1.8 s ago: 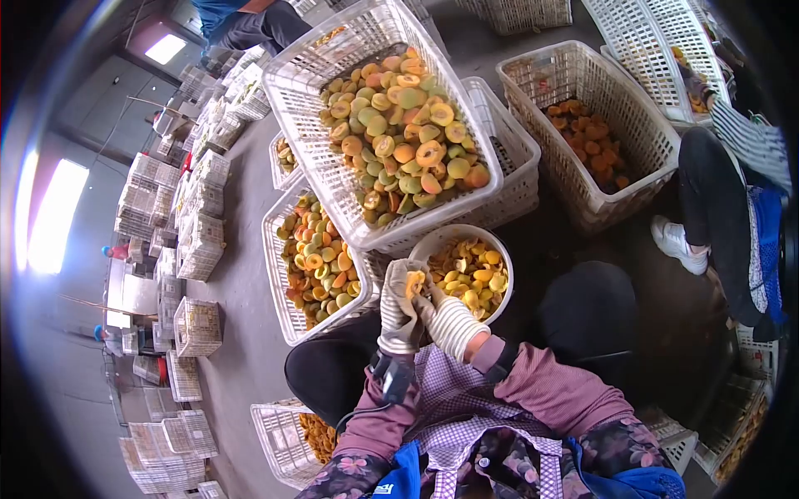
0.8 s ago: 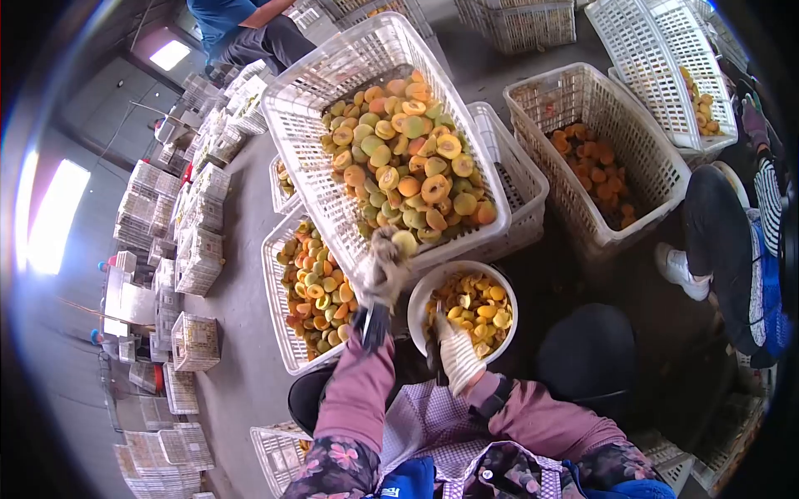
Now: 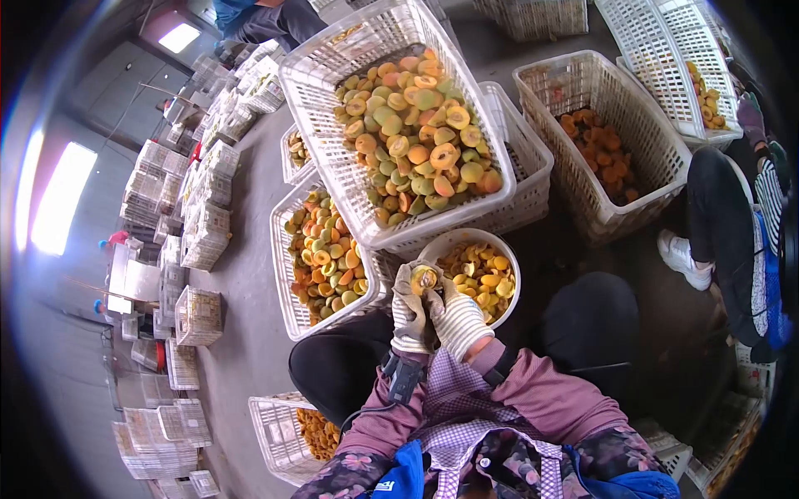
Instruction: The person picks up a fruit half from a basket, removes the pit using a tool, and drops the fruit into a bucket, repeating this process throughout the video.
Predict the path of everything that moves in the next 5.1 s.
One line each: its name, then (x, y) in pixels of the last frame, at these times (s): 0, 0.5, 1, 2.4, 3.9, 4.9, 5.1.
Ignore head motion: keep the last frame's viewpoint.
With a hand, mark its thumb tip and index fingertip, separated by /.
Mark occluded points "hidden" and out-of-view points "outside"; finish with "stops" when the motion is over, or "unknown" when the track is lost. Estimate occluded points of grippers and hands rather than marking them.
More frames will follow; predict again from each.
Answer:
metal pitting knife with dark handle: (432, 293) (426, 316) (440, 295) (424, 308) (430, 294) (429, 305) (430, 323)
yellow-green peach half: (423, 278) (422, 302) hidden hidden hidden hidden hidden
yellow-green peach half: hidden hidden hidden hidden (422, 282) (425, 286) (425, 306)
left hand: (399, 274)/(425, 267) (420, 280)/(433, 297) (407, 210)/(399, 206) (395, 257)/(376, 253) (400, 263)/(419, 265) (408, 273)/(422, 273) (422, 279)/(436, 282)
right hand: (429, 292)/(437, 279) (414, 311)/(409, 326) (441, 274)/(434, 298) (423, 301)/(420, 329) (427, 298)/(439, 274) (425, 311)/(426, 304) (416, 323)/(413, 320)

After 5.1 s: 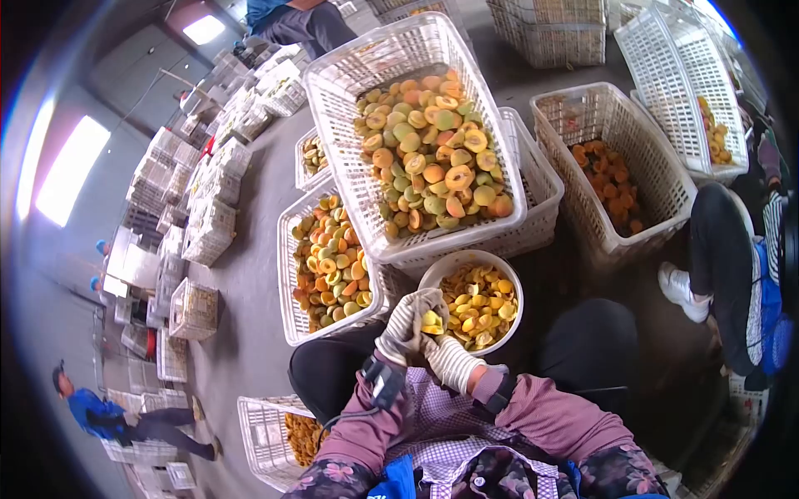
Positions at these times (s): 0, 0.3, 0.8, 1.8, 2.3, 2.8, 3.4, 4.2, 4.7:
metal pitting knife with dark handle: (433, 339) (440, 333) (446, 312) (430, 329) (433, 341) (450, 325) (456, 297) (439, 313) (444, 326)
yellow-green peach half: (432, 322) (339, 244) hidden hidden hidden hidden hidden hidden hidden
yellow-green peach half: hidden hidden (423, 218) (422, 308) (437, 326) (323, 232) hidden hidden hidden
orange blushed peach half: hidden hidden hidden hidden hidden hidden (443, 270) (436, 294) (377, 200)
left hand: (432, 295)/(444, 299) (354, 242)/(363, 227) (424, 223)/(419, 212) (418, 293)/(427, 300) (443, 314)/(447, 324) (370, 228)/(374, 219) (422, 267)/(437, 259) (420, 285)/(435, 283) (399, 252)/(386, 247)
right hand: (420, 338)/(416, 336) (443, 306)/(435, 329) (450, 290)/(439, 301) (429, 320)/(426, 345) (421, 339)/(416, 339) (454, 296)/(439, 317) (443, 294)/(443, 291) (429, 315)/(433, 312) (445, 305)/(436, 325)

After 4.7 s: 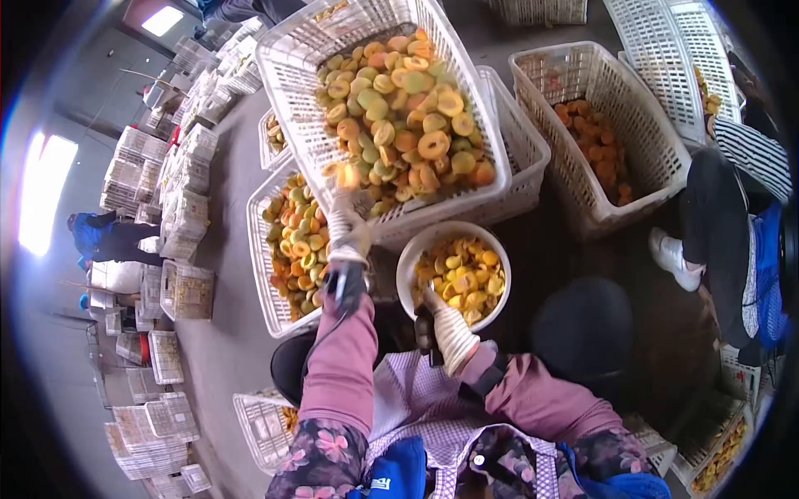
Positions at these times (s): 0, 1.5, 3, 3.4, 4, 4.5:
metal pitting knife with dark handle: (428, 314) (423, 312) (402, 337) (436, 297) (428, 295) (447, 306)
yellow peach half: hidden (418, 287) (393, 314) hidden hidden hidden
left hand: (373, 231)/(359, 227) (405, 273)/(411, 260) (381, 279)/(402, 291) (302, 212)/(313, 194) (380, 201)/(374, 191) (289, 213)/(283, 204)
right hand: (427, 291)/(419, 313) (419, 310)/(430, 297) (391, 331)/(396, 351) (433, 277)/(426, 299) (427, 277)/(425, 302) (437, 280)/(427, 301)

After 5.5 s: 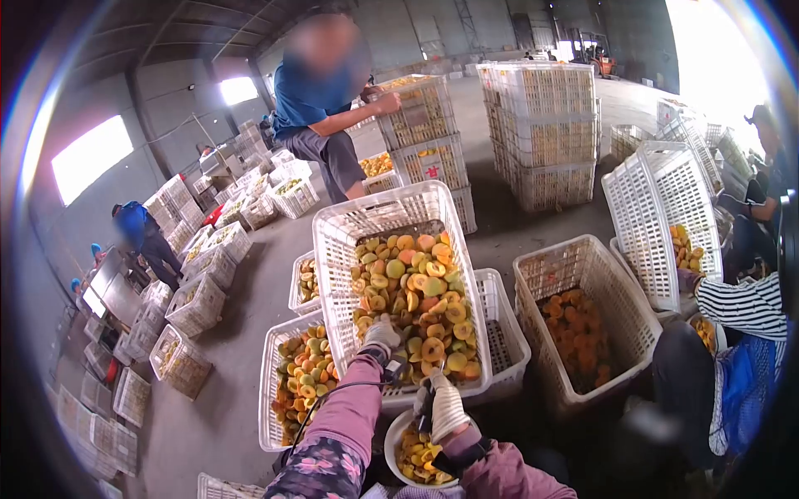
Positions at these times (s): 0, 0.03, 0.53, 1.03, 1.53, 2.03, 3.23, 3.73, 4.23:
metal pitting knife with dark handle: (429, 387) (432, 387) (441, 414) (431, 385) (418, 371) (393, 385) (394, 431) (396, 427) (398, 423)
yellow-orange peach half: hidden hidden (392, 359) (416, 382) (381, 371) (383, 371) (390, 420) hidden hidden
left hand: (398, 329)/(388, 317) (397, 334)/(387, 324) (400, 362)/(389, 349) (412, 371)/(413, 368) (377, 362)/(383, 360) (366, 352)/(381, 358) (389, 401)/(400, 399) (381, 388)/(375, 381) (391, 386)/(392, 384)
right hand: (434, 369)/(427, 385) (435, 369)/(427, 385) (443, 394)/(437, 409) (424, 377)/(423, 378) (401, 370)/(405, 366) (387, 386)/(398, 382) (381, 431)/(380, 436) (404, 450)/(410, 447) (398, 425)/(410, 421)

